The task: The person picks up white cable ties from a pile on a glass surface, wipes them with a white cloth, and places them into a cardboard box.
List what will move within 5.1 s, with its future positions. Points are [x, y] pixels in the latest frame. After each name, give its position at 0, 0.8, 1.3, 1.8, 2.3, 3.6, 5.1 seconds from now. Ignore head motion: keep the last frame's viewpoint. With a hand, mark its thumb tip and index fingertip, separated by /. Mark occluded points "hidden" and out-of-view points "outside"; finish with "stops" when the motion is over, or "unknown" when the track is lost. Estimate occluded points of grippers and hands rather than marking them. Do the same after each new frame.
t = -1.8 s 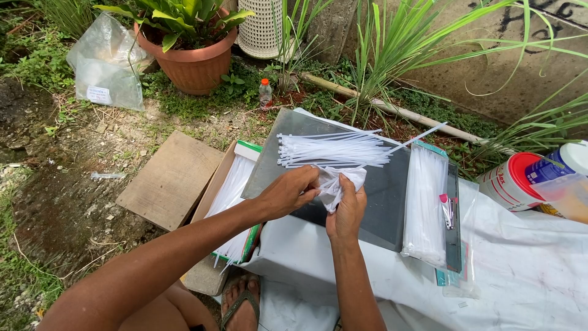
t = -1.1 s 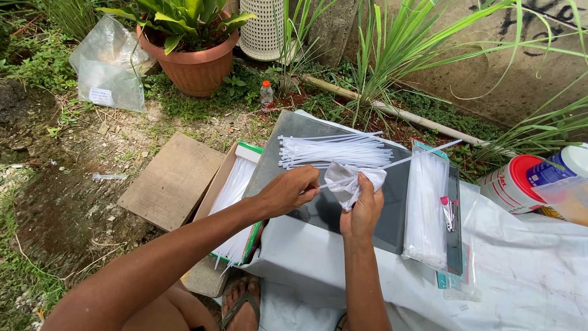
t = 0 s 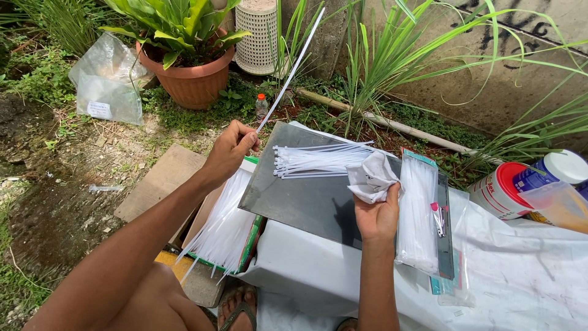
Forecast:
white cloth: [372, 177] [326, 186] [398, 176] [391, 176] [432, 186] [324, 187] [346, 178]
white cable tie: [290, 74] [373, 151] [383, 175] [377, 172] [338, 153] [313, 97] [367, 150]
left hand: [254, 134]/[255, 137] [311, 185]/[309, 187] [302, 181]/[300, 183] [300, 168]/[300, 163] [277, 151]/[276, 147] [311, 190]/[307, 184] [318, 186]/[317, 184]
right hand: [397, 182]/[383, 173] [325, 183]/[328, 172] [404, 176]/[412, 166] [396, 171]/[404, 160] [446, 185]/[448, 179] [310, 184]/[317, 173] [367, 173]/[350, 157]

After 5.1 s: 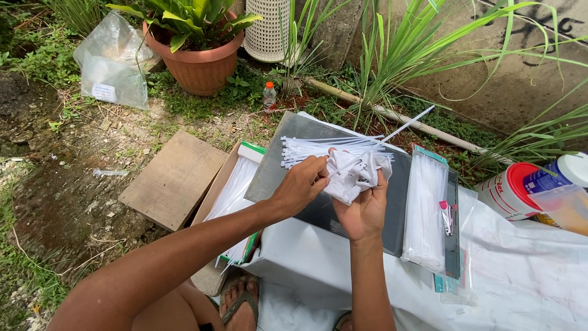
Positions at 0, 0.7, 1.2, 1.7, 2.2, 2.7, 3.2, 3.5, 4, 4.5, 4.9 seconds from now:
white cloth: [355, 173] [349, 171] [440, 184] [347, 168] [397, 182] [427, 193] [316, 195] stops
white cable tie: [379, 144] [398, 162] [366, 167] [356, 131] [371, 173] [333, 166] hidden hidden hidden hidden hidden
left hand: [326, 179]/[325, 178] [325, 176]/[328, 176] [297, 153]/[294, 156] [310, 161]/[308, 164] [302, 173]/[298, 175] [288, 159]/[286, 159] [287, 169]/[285, 165] [283, 169]/[281, 160] [267, 153]/[267, 150] [230, 209]/[227, 204] [227, 204]/[224, 201]
right hand: [377, 168]/[360, 151] [347, 174]/[352, 161] [451, 187]/[449, 180] [355, 170]/[351, 165] [402, 172]/[405, 168] [425, 182]/[436, 185] [315, 212]/[315, 187] stops

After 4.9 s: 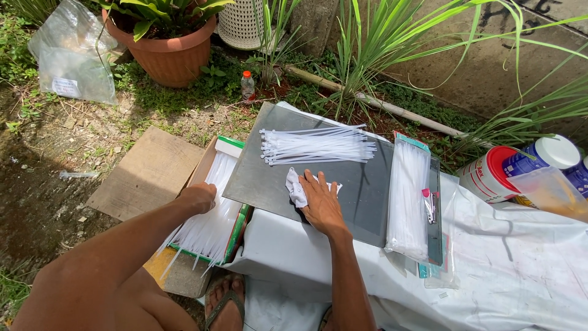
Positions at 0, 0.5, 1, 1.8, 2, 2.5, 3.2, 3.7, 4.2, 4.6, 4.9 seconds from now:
white cloth: [301, 188] [302, 189] [300, 189] [316, 181] [342, 165] [321, 160] [317, 169] [307, 179] [306, 193] [313, 191] [343, 189]
white cable tie: hidden hidden hidden [194, 174] [226, 154] [295, 197] [318, 192] [312, 200] [316, 212] [309, 183] [298, 157]
left hand: [211, 202]/[208, 198] [213, 204]/[210, 200] [211, 206]/[211, 198] [183, 189]/[181, 186] [211, 183]/[210, 180] [283, 218]/[288, 217] [295, 148]/[301, 141] [293, 165]/[289, 162] [294, 182]/[287, 182] [270, 152]/[268, 150] [236, 134]/[239, 129]
right hand: [303, 204]/[301, 177] [304, 207]/[300, 179] [303, 207]/[298, 179] [323, 188]/[325, 168] [351, 164]/[338, 172] [332, 162]/[320, 153] [311, 177]/[311, 166] [331, 171]/[305, 163] [296, 192]/[297, 192] [310, 192]/[313, 194] [342, 189]/[345, 192]

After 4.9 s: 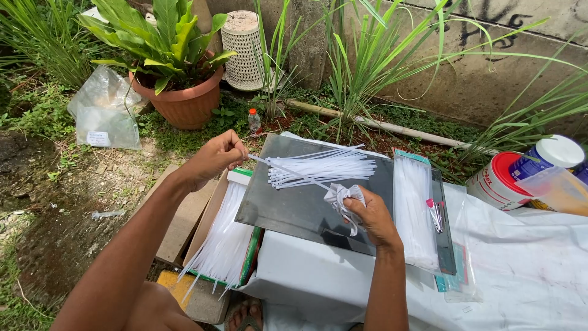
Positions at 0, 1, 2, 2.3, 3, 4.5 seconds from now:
white cloth: [344, 201] [309, 180] [401, 193] [352, 193] [312, 188] [382, 186]
white cable tie: [299, 175] [356, 139] [329, 171] [332, 149] [342, 158] [332, 178]
left hand: [242, 159]/[245, 154] [301, 191]/[297, 186] [266, 165]/[267, 168] [271, 160]/[274, 165] [305, 190]/[303, 188] [265, 182]/[264, 179]
right hand: [343, 201]/[346, 204] [307, 178]/[305, 175] [426, 189]/[412, 182] [372, 184]/[358, 179] [311, 183]/[311, 184] [400, 175]/[397, 173]

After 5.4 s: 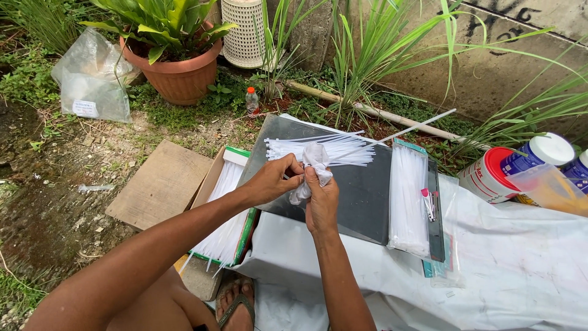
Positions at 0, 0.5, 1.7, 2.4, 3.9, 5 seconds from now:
white cloth: [311, 170] [334, 172] [344, 171] [404, 184] [283, 188] [298, 182]
white cable tie: [379, 142] [359, 159] [357, 164] [321, 165] hidden hidden
left hand: [304, 177]/[301, 173] [293, 177]/[291, 175] [294, 177]/[292, 176] [275, 169]/[274, 167] [259, 163]/[258, 154] [216, 216]/[218, 213]
right hand: [308, 167]/[308, 164] [341, 161]/[336, 160] [352, 159]/[347, 158] [416, 174]/[413, 174] [285, 201]/[282, 183] [301, 188]/[302, 179]

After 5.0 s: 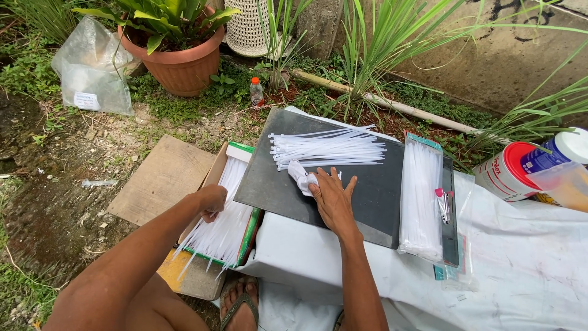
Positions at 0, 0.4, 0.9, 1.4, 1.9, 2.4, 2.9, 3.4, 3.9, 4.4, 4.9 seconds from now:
white cloth: [306, 178] [320, 179] [323, 180] [349, 155] [330, 157] [337, 160] [329, 168] [325, 178] [348, 180] [342, 175] [327, 166]
white cable tie: [217, 210] [208, 194] [202, 171] [299, 157] [318, 195] [325, 210] [332, 200] [327, 201] [311, 151] [322, 127] [416, 124]
left hand: [222, 210]/[224, 207] [199, 198]/[197, 202] [193, 176]/[189, 179] [287, 185]/[290, 182] [313, 211]/[316, 207] [322, 219]/[325, 224] [311, 153]/[312, 147] [314, 161]/[314, 159] [255, 109]/[256, 102] [246, 111]/[240, 104] [320, 176]/[317, 173]
right hand: [309, 185]/[311, 175] [326, 184]/[326, 178] [329, 183]/[329, 179] [373, 165]/[360, 153] [339, 164]/[337, 151] [338, 164]/[340, 147] [321, 175]/[329, 158] [320, 172]/[319, 165] [342, 180]/[340, 169] [348, 168]/[338, 163] [329, 162]/[320, 155]

